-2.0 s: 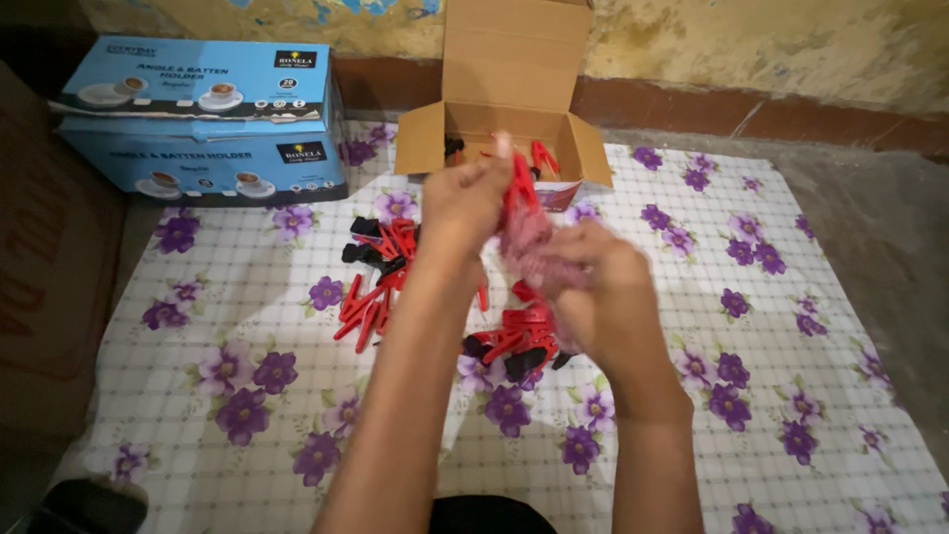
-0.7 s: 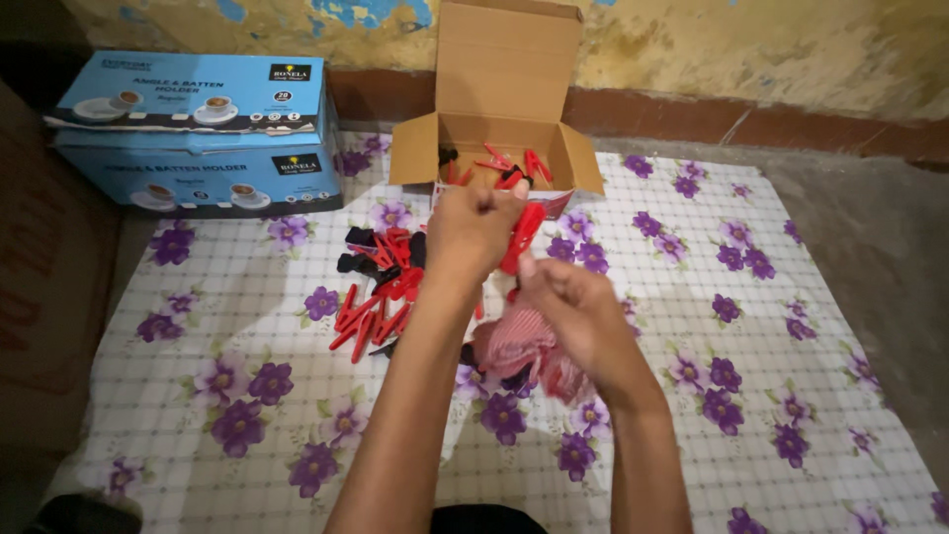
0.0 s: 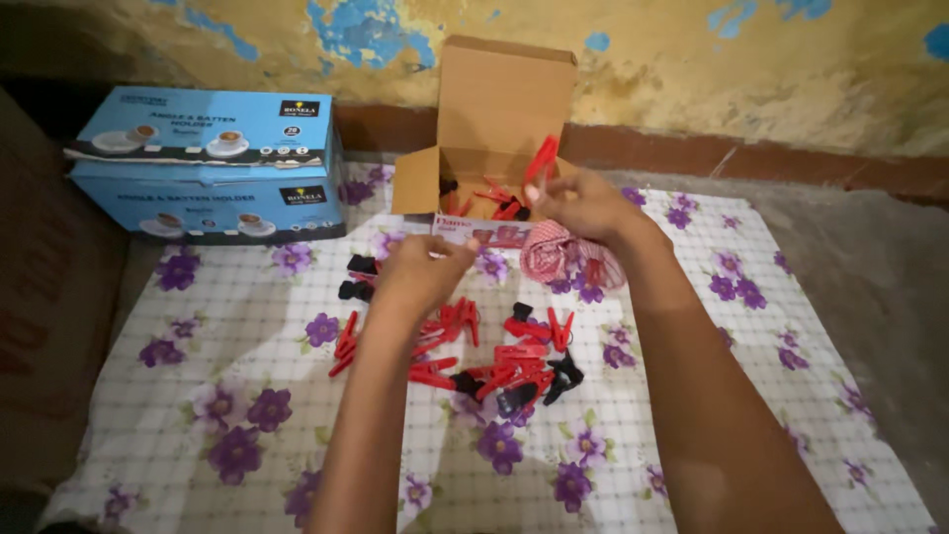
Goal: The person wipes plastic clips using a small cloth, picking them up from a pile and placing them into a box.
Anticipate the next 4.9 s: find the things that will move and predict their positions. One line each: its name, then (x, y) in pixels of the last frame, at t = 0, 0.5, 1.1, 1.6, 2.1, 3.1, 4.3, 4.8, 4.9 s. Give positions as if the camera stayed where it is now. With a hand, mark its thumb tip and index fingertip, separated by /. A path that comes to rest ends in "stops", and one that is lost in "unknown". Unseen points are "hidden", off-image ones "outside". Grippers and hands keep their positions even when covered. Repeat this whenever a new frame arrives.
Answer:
red-and-white checked cloth: (564, 257) (592, 352) (569, 328) (617, 296) (611, 307) (612, 320) (560, 344) (619, 325) (631, 322)
red plastic clip: (446, 322) (446, 322) (474, 251) (539, 243) (560, 250) (536, 283) (545, 307) (586, 372) (586, 354)
left hand: (470, 245)/(453, 258) (457, 328)/(439, 309) (480, 269)/(455, 264) (522, 261)/(533, 259) (545, 256)/(552, 272) (523, 262)/(524, 261) (541, 296)/(532, 320) (590, 356)/(578, 375) (576, 343)/(575, 360)
right hand: (531, 192)/(535, 187) (603, 303)/(600, 310) (600, 307)/(588, 300) (652, 278)/(627, 275) (648, 310)/(649, 270) (646, 314)/(633, 293) (554, 344)/(563, 319) (607, 337)/(620, 304) (611, 326)/(630, 301)

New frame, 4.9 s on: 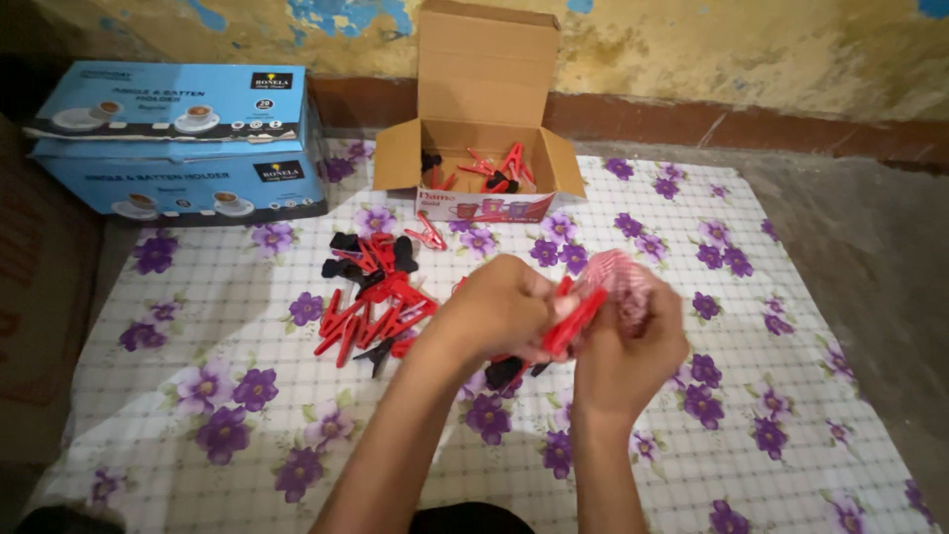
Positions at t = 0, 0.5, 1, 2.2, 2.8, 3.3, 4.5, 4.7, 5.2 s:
red-and-white checked cloth: (618, 288) (568, 294) (546, 306) (546, 307) (531, 305) (532, 318) (566, 302) (568, 292) (541, 285)
red plastic clip: (571, 319) (536, 285) (518, 257) (528, 263) (510, 258) (522, 266) (530, 277) (521, 271) (515, 273)
left hand: (563, 311)/(563, 328) (519, 282)/(509, 293) (512, 243)/(511, 269) (514, 271)/(520, 283) (498, 264)/(503, 271) (516, 268)/(516, 265) (552, 255)/(546, 280) (524, 225)/(538, 254) (510, 237)/(524, 260)
right hand: (598, 292)/(617, 266) (557, 285)/(565, 264) (520, 311)/(526, 287) (540, 316)/(537, 284) (523, 315)/(516, 289) (530, 316)/(532, 287) (547, 295)/(551, 274) (558, 293)/(567, 270) (550, 282)/(532, 251)

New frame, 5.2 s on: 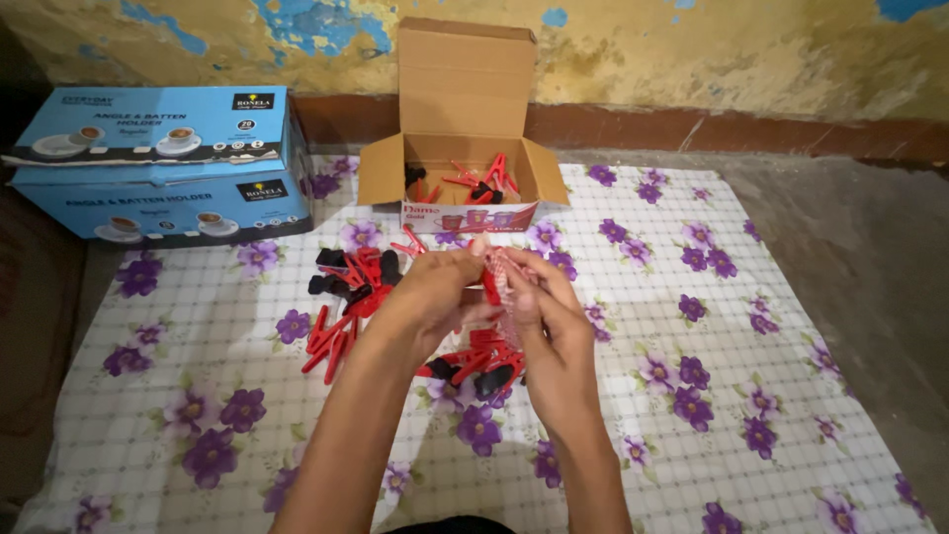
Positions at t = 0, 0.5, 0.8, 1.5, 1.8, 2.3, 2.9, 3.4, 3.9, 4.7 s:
red-and-white checked cloth: (512, 294) (512, 324) (560, 307) (525, 311) (559, 318) (524, 315) (577, 309) (510, 329) (602, 340) (581, 340)
red plastic clip: (491, 282) (507, 279) (520, 346) (486, 311) (519, 320) (518, 273) (513, 281) (526, 276) (510, 329) (445, 174)
left hand: (483, 246)/(499, 269) (494, 263)/(505, 279) (530, 316)/(522, 335) (495, 265)/(508, 286) (521, 287)/(536, 302) (501, 281)/(514, 281) (539, 269)/(530, 303) (512, 265)/(514, 296) (519, 315)/(529, 331) (426, 52)/(426, 82)
right hand: (520, 290)/(501, 261) (502, 315)/(502, 295) (549, 299)/(553, 292) (512, 302)/(511, 296) (568, 297)/(571, 290) (507, 312)/(517, 298) (592, 287)/(600, 282) (490, 325)/(491, 306) (601, 329)/(612, 308) (593, 302)/(605, 292)

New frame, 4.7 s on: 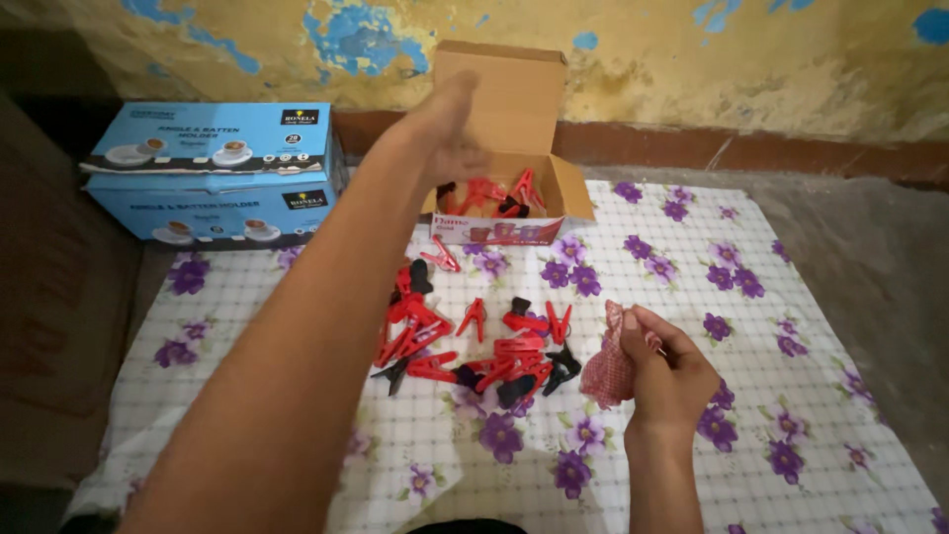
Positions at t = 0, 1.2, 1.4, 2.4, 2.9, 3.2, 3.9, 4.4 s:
red-and-white checked cloth: (612, 360) (647, 294) (598, 290) (545, 308) (560, 428) (589, 351) (579, 297) (672, 307)
red plastic clip: (473, 319) (574, 284) (553, 314) (521, 306) (492, 275) (513, 318) (547, 307) (573, 291)
left hand: (469, 79)/(466, 106) (589, 270)/(577, 293) (556, 259)/(561, 307) (514, 261)/(524, 282) (492, 263)/(481, 265) (505, 273)/(483, 257) (542, 291)/(547, 304) (554, 318)/(577, 296)
right hand: (625, 323)/(637, 313) (662, 312)/(667, 295) (614, 291)/(628, 276) (585, 352)/(536, 286) (591, 419)/(568, 424) (570, 365)/(598, 326) (578, 323)/(595, 275) (676, 291)/(674, 294)

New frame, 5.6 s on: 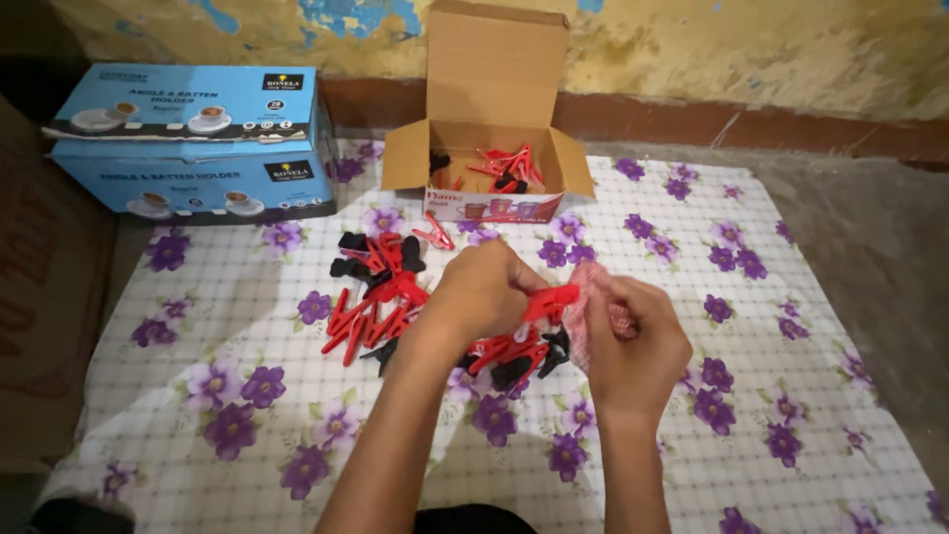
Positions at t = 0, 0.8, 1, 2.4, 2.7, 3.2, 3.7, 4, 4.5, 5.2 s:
red-and-white checked cloth: (593, 309) (594, 302) (604, 306) (611, 278) (582, 274) (552, 298) (601, 300) (575, 311) (527, 340) (557, 309)
red plastic clip: (549, 301) (544, 294) (561, 277) (552, 251) (552, 262) (523, 265) (547, 275) (547, 266) (512, 234) (528, 270)
left hand: (525, 297)/(545, 285) (519, 299)/(546, 304) (528, 297)/(583, 253) (535, 244)/(536, 279) (546, 278)/(555, 280) (522, 264)/(513, 277) (548, 286)/(536, 275) (555, 281)/(545, 275) (528, 226)/(498, 234) (541, 259)/(538, 259)
right hand: (592, 289)/(602, 273) (597, 280)/(608, 269) (614, 287)/(618, 281) (639, 278)/(626, 249) (577, 274)/(586, 245) (551, 304)/(555, 274) (603, 285)/(626, 271) (569, 303)/(585, 253) (531, 350)/(521, 291) (547, 287)/(551, 236)

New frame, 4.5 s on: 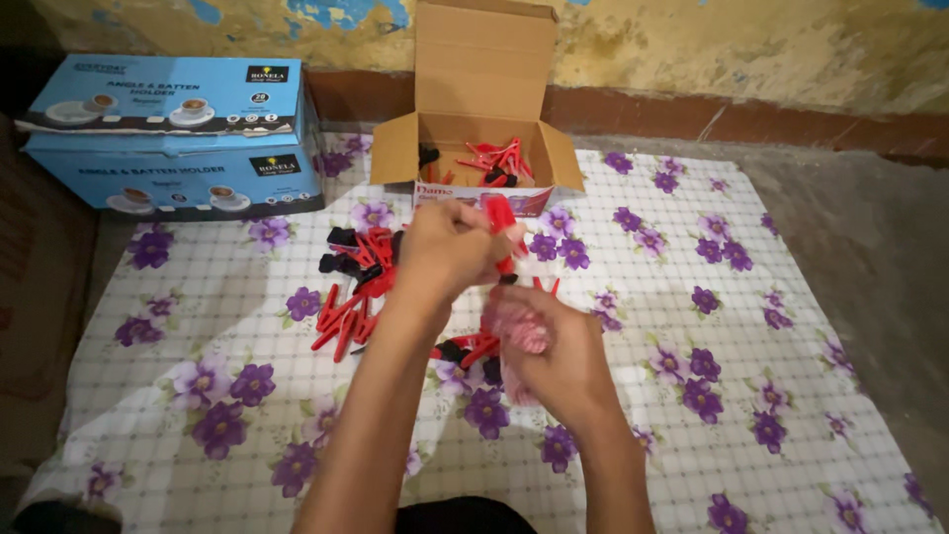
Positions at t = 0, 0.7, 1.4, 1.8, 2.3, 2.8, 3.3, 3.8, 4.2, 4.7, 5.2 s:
red-and-white checked cloth: (517, 335) (545, 304) (561, 266) (518, 316) (535, 304) (592, 292) (554, 289) (583, 260) (626, 311) (566, 261) (586, 260)
red plastic clip: (501, 230) (517, 266) (528, 273) (502, 232) (507, 249) (511, 267) (523, 277) (540, 280) (538, 275) (527, 297) (548, 272)
left hand: (517, 222)/(488, 230) (530, 255)/(527, 255) (547, 261)/(531, 268) (506, 217)/(502, 219) (526, 240)/(516, 262) (512, 238)/(521, 266) (541, 251)/(538, 273) (546, 256)/(554, 264) (542, 253)/(548, 262) (534, 279)/(545, 277) (551, 255)/(554, 255)
right hand: (521, 345)/(510, 287) (536, 282)/(539, 231) (555, 281)/(576, 231) (554, 348)/(513, 302) (538, 322)/(525, 273) (604, 301)/(615, 279) (543, 291)/(558, 252) (587, 271)/(609, 250) (632, 266)/(643, 273) (581, 273)/(604, 221) (571, 273)/(593, 237)

